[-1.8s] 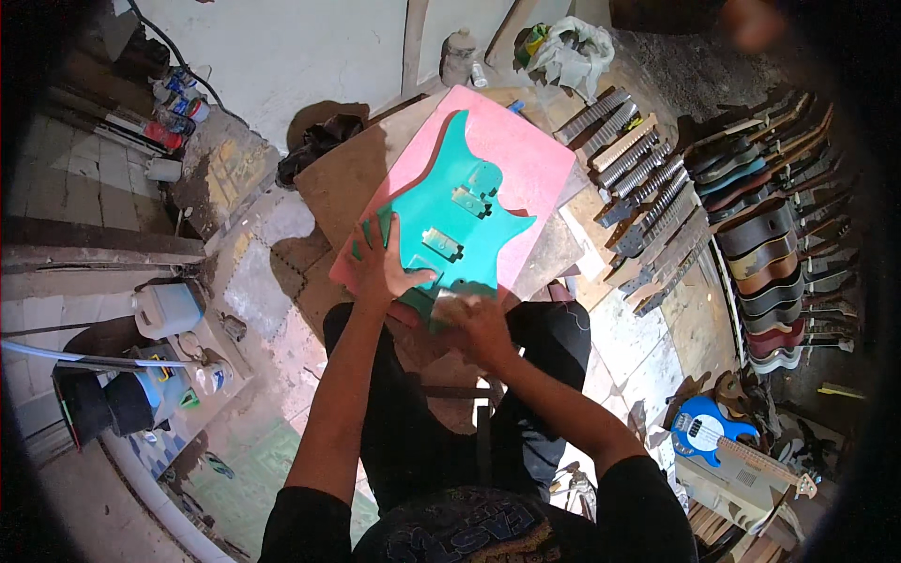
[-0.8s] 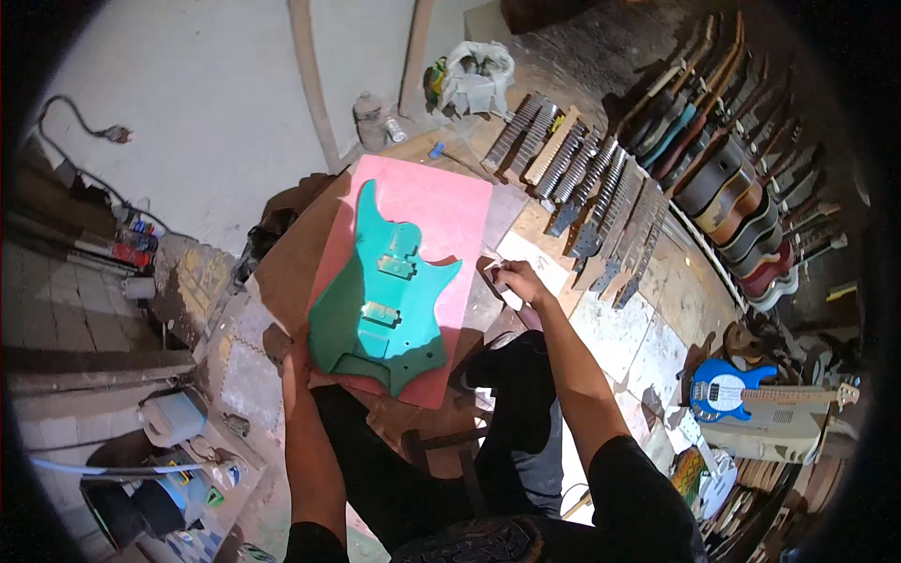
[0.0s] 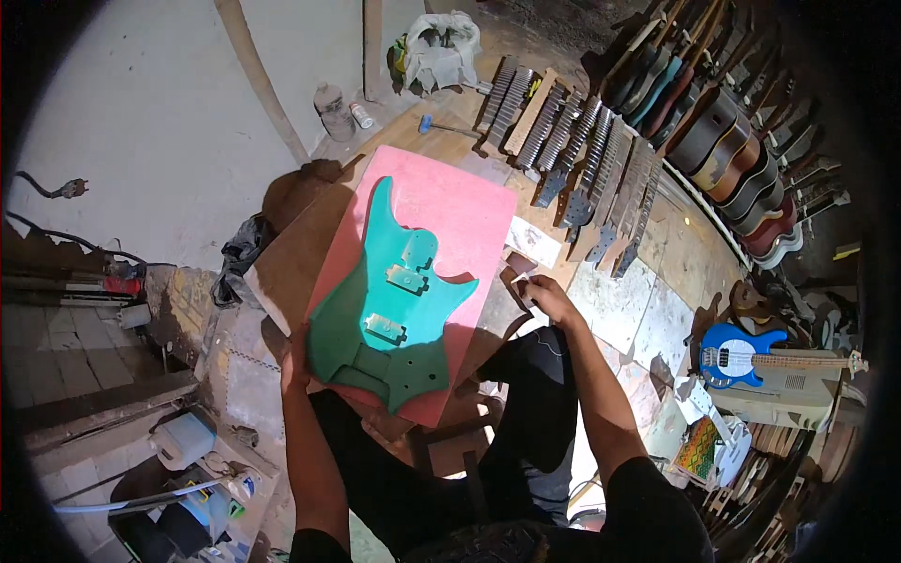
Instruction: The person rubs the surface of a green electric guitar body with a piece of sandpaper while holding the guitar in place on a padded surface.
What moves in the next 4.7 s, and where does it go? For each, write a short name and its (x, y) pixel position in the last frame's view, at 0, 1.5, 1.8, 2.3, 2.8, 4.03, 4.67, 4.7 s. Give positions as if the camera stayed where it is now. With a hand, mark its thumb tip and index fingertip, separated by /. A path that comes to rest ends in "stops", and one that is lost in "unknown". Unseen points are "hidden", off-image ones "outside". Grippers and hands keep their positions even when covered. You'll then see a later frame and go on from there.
green electric guitar body: (391, 312) (430, 359) (471, 358) (523, 354) (534, 343) (552, 317) stops
sandpaper block: (520, 279) (542, 342) (578, 372) (605, 396) (613, 394) (601, 366) (612, 355) (604, 354)
pink foam mat: (415, 279) (500, 300) (549, 310) (589, 330) (607, 338) (602, 350) stops
small wooden work table: (383, 289) (456, 289) (506, 296) (563, 306) (583, 315) (586, 325) stops
left hand: (300, 326)/(306, 321) (354, 285)/(345, 289) (417, 262)/(396, 256) (510, 248)/(476, 246) (522, 240)/(500, 228) (523, 383)/(503, 339) (514, 395)/(518, 352) (513, 395)/(517, 352)
right hand: (522, 288)/(519, 289) (545, 351)/(541, 335) (578, 381)/(577, 363) (608, 401)/(605, 384) (613, 397)/(608, 381) (593, 380)/(616, 361) (612, 358)/(614, 355) (596, 366)/(602, 358)

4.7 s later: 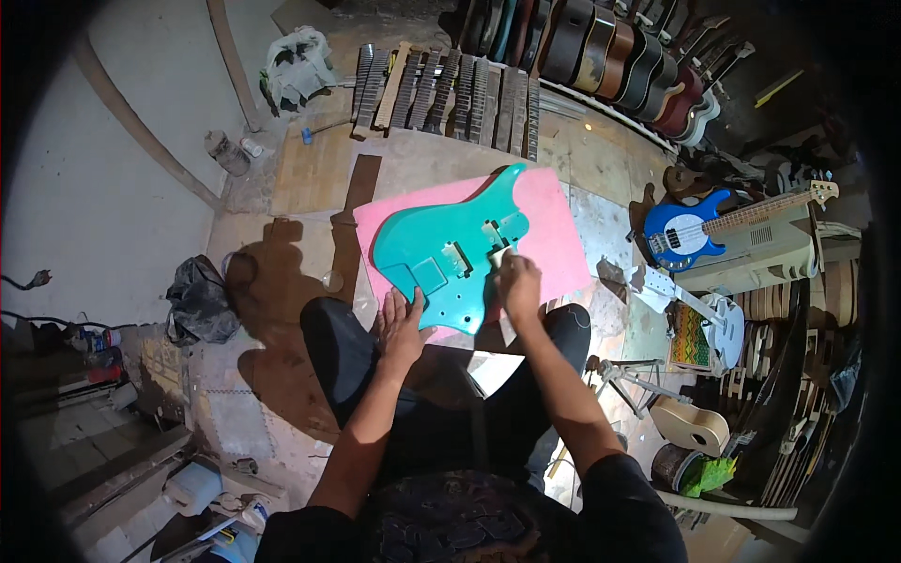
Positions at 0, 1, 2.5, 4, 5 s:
sandpaper block: (500, 259) (467, 281) (424, 328) (476, 276) (461, 304)
left hand: (433, 332)/(418, 289) (417, 335)/(412, 267) (407, 321)/(417, 270) (418, 335)/(422, 272) (421, 331)/(422, 271)
right hand: (496, 273)/(499, 264) (468, 307)/(473, 272) (436, 348)/(427, 319) (478, 302)/(480, 273) (462, 327)/(469, 301)

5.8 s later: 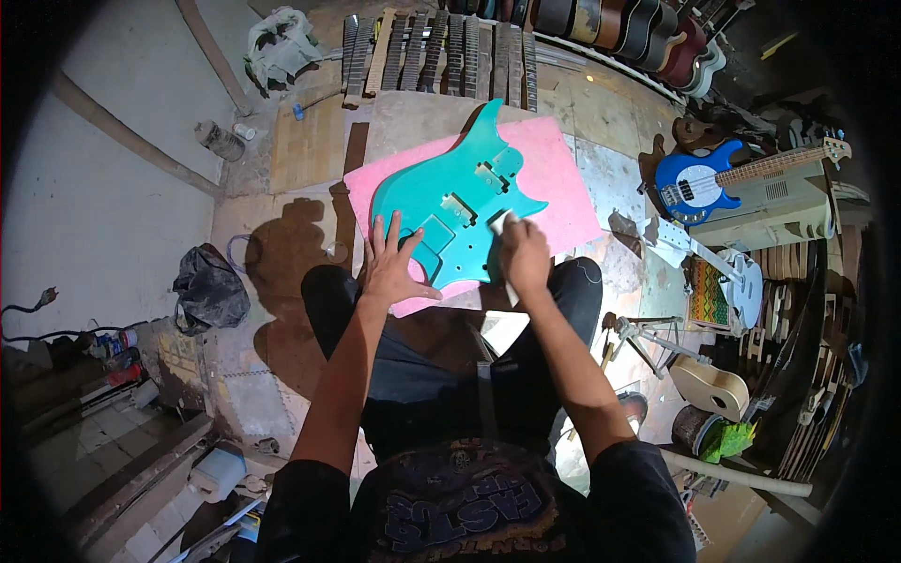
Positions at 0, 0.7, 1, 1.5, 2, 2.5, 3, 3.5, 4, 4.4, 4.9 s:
sandpaper block: (503, 224) (483, 233) (532, 195) (520, 200) (507, 192) (510, 190) (508, 189) (518, 182) (517, 177) (476, 253) (459, 267)
right hand: (510, 249)/(510, 221) (489, 254)/(491, 225) (520, 223)/(527, 198) (515, 226)/(521, 198) (502, 223)/(508, 191) (505, 219)/(510, 188) (510, 215)/(514, 188) (516, 208)/(516, 179) (522, 197)/(521, 175) (489, 264)/(483, 241) (473, 280)/(466, 254)

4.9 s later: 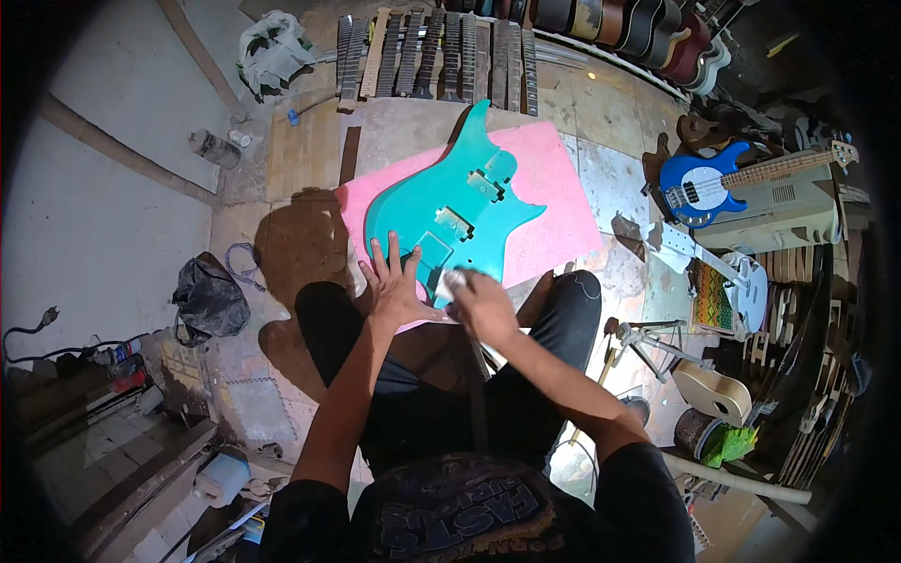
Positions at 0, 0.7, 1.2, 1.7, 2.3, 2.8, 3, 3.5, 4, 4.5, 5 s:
sandpaper block: (449, 284) (489, 223) (479, 231) (461, 246) (439, 278) (442, 267) (469, 236) (479, 249) (490, 235) (510, 207) (527, 206)
right hand: (464, 296)/(457, 271) (489, 247)/(489, 222) (480, 256)/(480, 229) (466, 268)/(464, 243) (450, 293)/(442, 268) (456, 284)/(448, 258) (469, 264)/(467, 236) (479, 276)/(477, 249) (491, 264)/(492, 235) (507, 232)/(510, 205) (520, 232)/(524, 207)

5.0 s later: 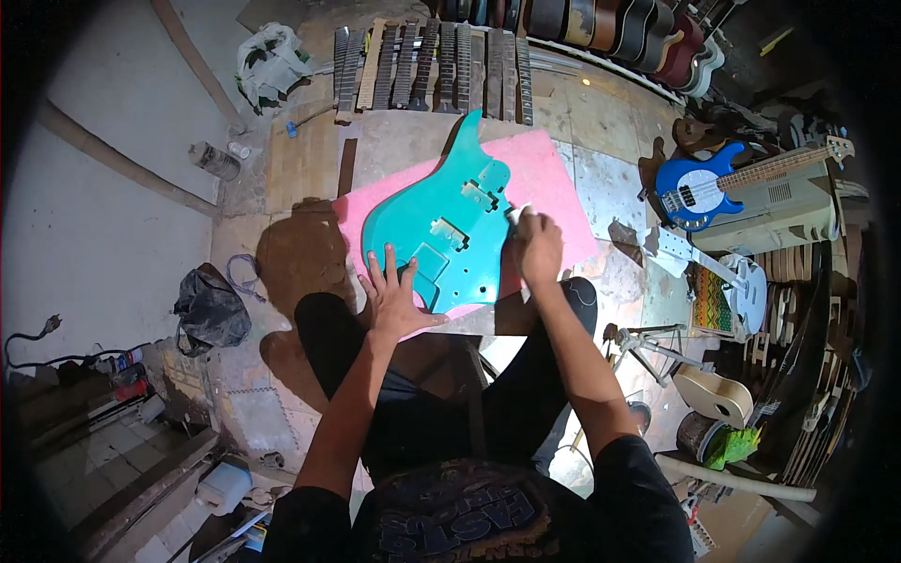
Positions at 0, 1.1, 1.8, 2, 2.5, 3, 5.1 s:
sandpaper block: (518, 215) (479, 288) (463, 305) (492, 252) (493, 246) (496, 240) (481, 255)
left hand: (439, 322)/(409, 261) (427, 320)/(404, 257) (436, 314)/(430, 232) (437, 315)/(432, 231) unknown
right hand: (511, 241)/(515, 216) (490, 306)/(484, 277) (474, 313)/(475, 290) (489, 271)/(494, 257) (497, 273)/(494, 248) (496, 264)/(492, 242) (488, 274)/(483, 249)

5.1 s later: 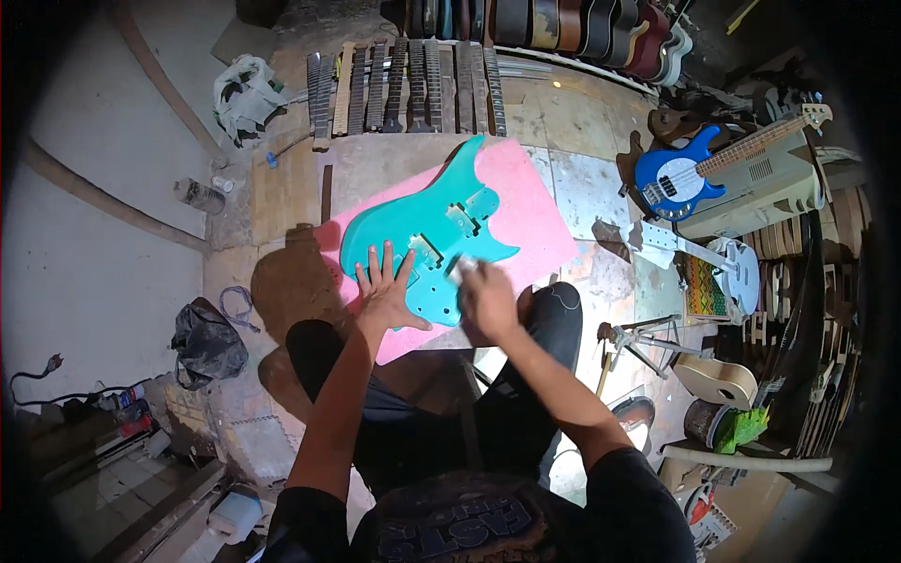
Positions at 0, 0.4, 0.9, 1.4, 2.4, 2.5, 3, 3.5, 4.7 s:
green electric guitar body: (429, 239) (430, 239) (430, 240) (430, 240) (428, 240) (428, 244) (424, 273) stops
sandpaper block: (462, 270) (470, 247) (457, 263) (465, 261) (535, 269) (533, 273) (477, 244) (490, 218) (461, 258)
right hand: (471, 288)/(462, 264) (478, 261)/(471, 241) (463, 286)/(458, 262) (474, 279)/(472, 253) (545, 259)/(533, 242) (548, 264)/(533, 248) (481, 266)/(485, 233) (479, 240)/(483, 222) (471, 278)/(462, 249)

